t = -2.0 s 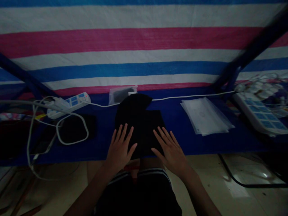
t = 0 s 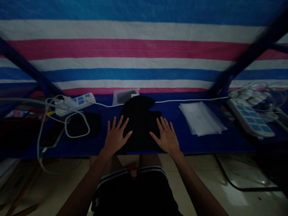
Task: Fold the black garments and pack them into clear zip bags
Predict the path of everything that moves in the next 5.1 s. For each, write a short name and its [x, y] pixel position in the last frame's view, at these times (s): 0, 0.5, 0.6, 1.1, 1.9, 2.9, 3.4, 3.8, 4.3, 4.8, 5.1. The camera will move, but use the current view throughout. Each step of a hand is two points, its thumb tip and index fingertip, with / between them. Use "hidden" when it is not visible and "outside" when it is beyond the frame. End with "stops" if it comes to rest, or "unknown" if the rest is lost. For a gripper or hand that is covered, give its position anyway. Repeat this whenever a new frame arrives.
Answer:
black fabric garment (balaclava): [140, 125] [140, 125] [140, 125] [140, 125] [140, 125] [141, 125] [138, 129] [138, 135] stops
left hand: [131, 131]/[129, 119] [131, 131]/[129, 118] [131, 131]/[129, 118] [131, 131]/[129, 119] [130, 132]/[129, 120] [126, 132]/[128, 123] [120, 158]/[125, 142] [116, 160]/[121, 142] [119, 151]/[123, 144] [115, 142]/[116, 140] [115, 141]/[113, 144]

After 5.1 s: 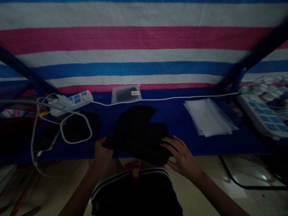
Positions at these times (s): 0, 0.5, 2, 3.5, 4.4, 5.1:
black fabric garment (balaclava): [139, 136] [139, 133] [139, 128] [140, 127] stops
left hand: [114, 143]/[113, 146] [115, 143]/[115, 143] [113, 126]/[112, 134] [116, 120]/[112, 129] [116, 116]/[116, 121] [119, 119]/[116, 118]
right hand: [166, 155]/[160, 144] [169, 145]/[159, 141] [165, 121]/[164, 128] [163, 116]/[168, 125] [165, 114]/[164, 115] [165, 116]/[166, 117]

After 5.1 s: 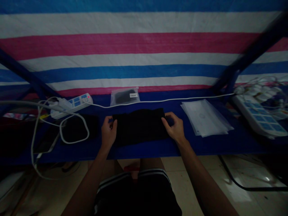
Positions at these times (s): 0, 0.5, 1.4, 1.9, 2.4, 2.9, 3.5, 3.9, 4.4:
left hand: [117, 120]/[115, 119] [116, 120]/[114, 120] [114, 119]/[111, 120] [112, 120]/[109, 117] [140, 129]/[139, 119] [142, 132]/[139, 119] [140, 133]/[137, 120] [136, 135]/[134, 121] [145, 134]/[144, 121]
right hand: [162, 117]/[163, 118] [162, 113]/[162, 114] [159, 119]/[157, 109] [160, 118]/[159, 112] [163, 116]/[161, 113] [160, 119]/[157, 112] [145, 129]/[147, 115] [151, 132]/[154, 117] [150, 135]/[155, 117]

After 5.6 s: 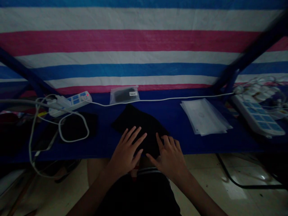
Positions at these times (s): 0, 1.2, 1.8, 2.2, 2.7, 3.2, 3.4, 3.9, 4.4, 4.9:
black fabric garment (balaclava): [142, 131] [143, 134] [144, 138] [144, 134] [140, 128] [141, 130] [141, 129] stops
left hand: [139, 148]/[146, 133] [125, 148]/[136, 147] [128, 148]/[136, 146] [130, 144]/[135, 139] [129, 138]/[128, 138] [127, 133]/[124, 139] [127, 130]/[125, 134] [128, 128]/[125, 130] [126, 128]/[124, 122] [131, 128]/[131, 122]
right hand: [147, 152]/[154, 131] [161, 159]/[152, 141] [166, 154]/[152, 146] [163, 147]/[155, 146] [156, 137]/[152, 135] [154, 128]/[155, 131] [154, 126]/[156, 131] [154, 126]/[155, 123] [155, 126]/[154, 125] [154, 128]/[153, 125]

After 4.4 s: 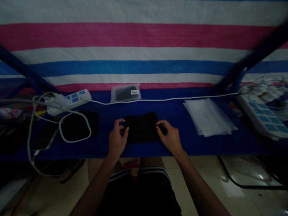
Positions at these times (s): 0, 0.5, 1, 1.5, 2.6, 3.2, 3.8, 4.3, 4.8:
black fabric garment (balaclava): [143, 128] [143, 127] [143, 127] [143, 127] [144, 127] [140, 134] [141, 136] [142, 142] [143, 138]
left hand: [128, 127]/[126, 122] [133, 128]/[133, 122] [142, 130]/[143, 119] [141, 130]/[140, 117] [141, 131]/[140, 119] [128, 140]/[127, 129] [139, 156]/[141, 137] [130, 159]/[141, 147] [133, 144]/[135, 144]
right hand: [157, 126]/[157, 125] [156, 128]/[155, 125] [158, 128]/[156, 122] [140, 127]/[139, 117] [150, 125]/[152, 112] [159, 121]/[159, 113] [153, 148]/[149, 136] [160, 156]/[149, 141] [156, 149]/[150, 143]

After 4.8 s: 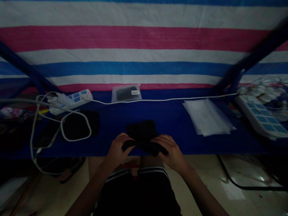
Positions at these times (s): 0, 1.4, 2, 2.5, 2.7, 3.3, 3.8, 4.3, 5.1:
black fabric garment (balaclava): [143, 137] [141, 133] [141, 132] [141, 132] [141, 132] [141, 132] [141, 132] [141, 132] [141, 130]
left hand: [133, 143]/[135, 143] [130, 132]/[129, 123] [130, 130]/[131, 123] [148, 137]/[150, 124] [148, 137]/[150, 124] [149, 139]/[150, 125] [149, 147]/[152, 129] [153, 140]/[153, 125] [148, 135]/[155, 126]
right hand: [156, 148]/[150, 142] [150, 127]/[154, 127] [152, 127]/[153, 127] [152, 128]/[154, 127] [154, 128]/[154, 126] [153, 129]/[149, 122] [154, 132]/[152, 123] [162, 131]/[162, 124] [193, 134]/[195, 127]

